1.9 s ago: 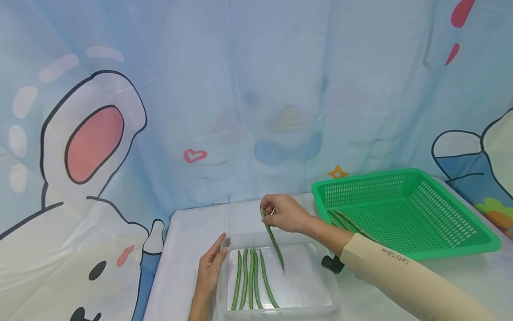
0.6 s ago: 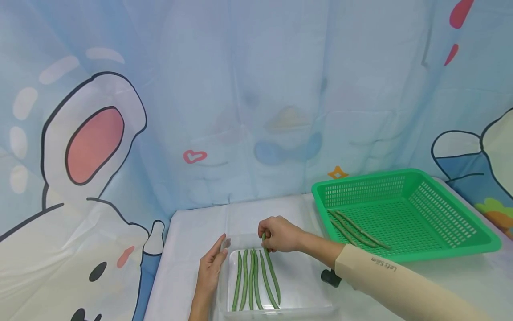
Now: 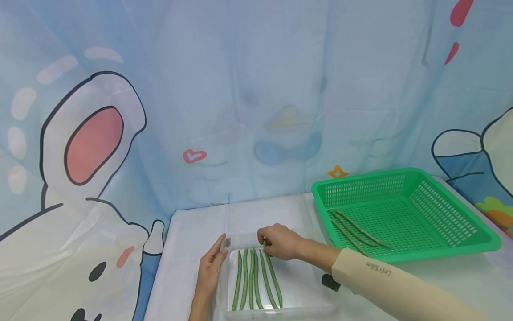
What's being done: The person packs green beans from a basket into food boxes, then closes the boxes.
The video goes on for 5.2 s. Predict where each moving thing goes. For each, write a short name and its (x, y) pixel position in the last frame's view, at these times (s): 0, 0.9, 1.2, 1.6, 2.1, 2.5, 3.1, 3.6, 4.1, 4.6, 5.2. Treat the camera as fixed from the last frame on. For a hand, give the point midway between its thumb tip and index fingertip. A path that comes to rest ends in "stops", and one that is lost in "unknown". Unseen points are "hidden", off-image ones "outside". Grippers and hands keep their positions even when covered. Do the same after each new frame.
right hand: (277, 246) (280, 251) (279, 248) (278, 239) (282, 219) (293, 204) (315, 188) (325, 188) (337, 194) (349, 205) (349, 209)

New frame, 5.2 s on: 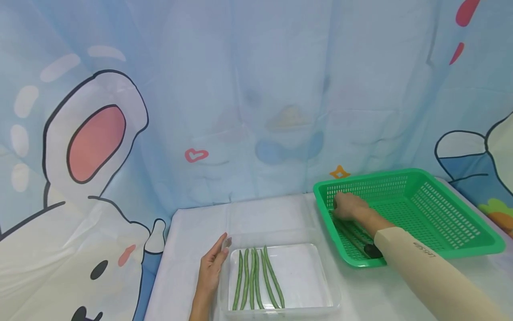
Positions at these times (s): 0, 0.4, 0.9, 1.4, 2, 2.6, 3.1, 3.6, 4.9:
green bean: (358, 228) (358, 228) (358, 230) (358, 230) (357, 224) (343, 213) (327, 213) (304, 215) (278, 246)
right hand: (350, 209) (353, 210) (351, 211) (351, 209) (346, 194) (325, 183) (313, 183) (296, 187) (278, 216)

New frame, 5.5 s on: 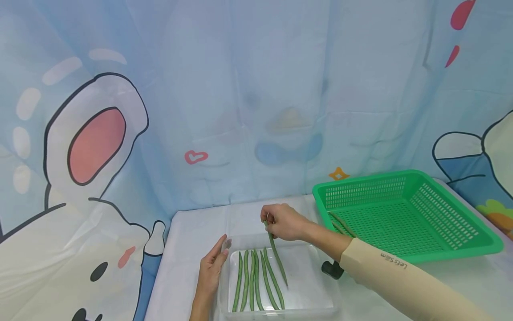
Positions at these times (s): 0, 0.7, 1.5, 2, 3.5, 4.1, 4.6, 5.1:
green bean: (277, 255) (277, 265) (280, 276) (280, 277) stops
right hand: (279, 224) (282, 233) (286, 244) (287, 247) (285, 253) (283, 238) (294, 209) (300, 200)

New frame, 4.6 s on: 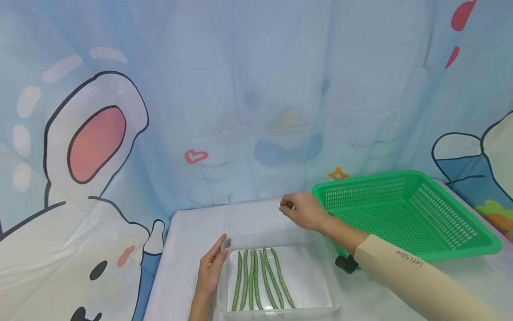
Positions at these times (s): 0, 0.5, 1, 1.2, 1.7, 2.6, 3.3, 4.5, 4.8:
green bean: (351, 233) (351, 233) (351, 233) (351, 233) (351, 233) (351, 233) (352, 234) (335, 219) (328, 211)
right hand: (293, 209) (300, 200) (316, 193) (324, 191) (337, 194) (346, 209) (348, 211) (334, 191) (321, 185)

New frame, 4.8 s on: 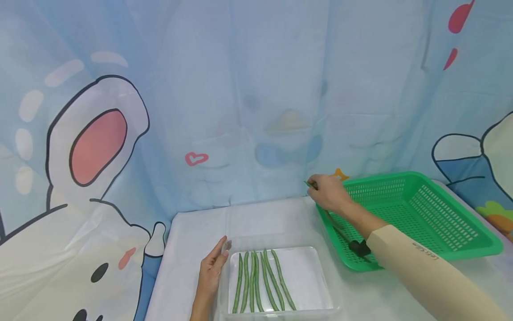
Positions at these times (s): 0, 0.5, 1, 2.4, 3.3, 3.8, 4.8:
green bean: (327, 212) (306, 212) (294, 218) (286, 244) (290, 272) (290, 278) (292, 282)
right hand: (321, 186) (306, 188) (297, 196) (292, 223) (296, 241) (296, 248) (295, 248)

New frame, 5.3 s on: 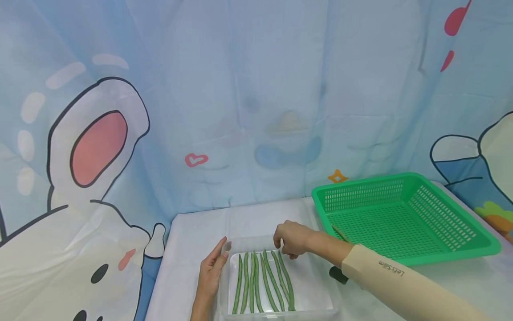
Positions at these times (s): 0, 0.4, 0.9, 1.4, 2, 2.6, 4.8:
right hand: (294, 248) (293, 247) (291, 231) (295, 218) (309, 202) (324, 194) (342, 217)

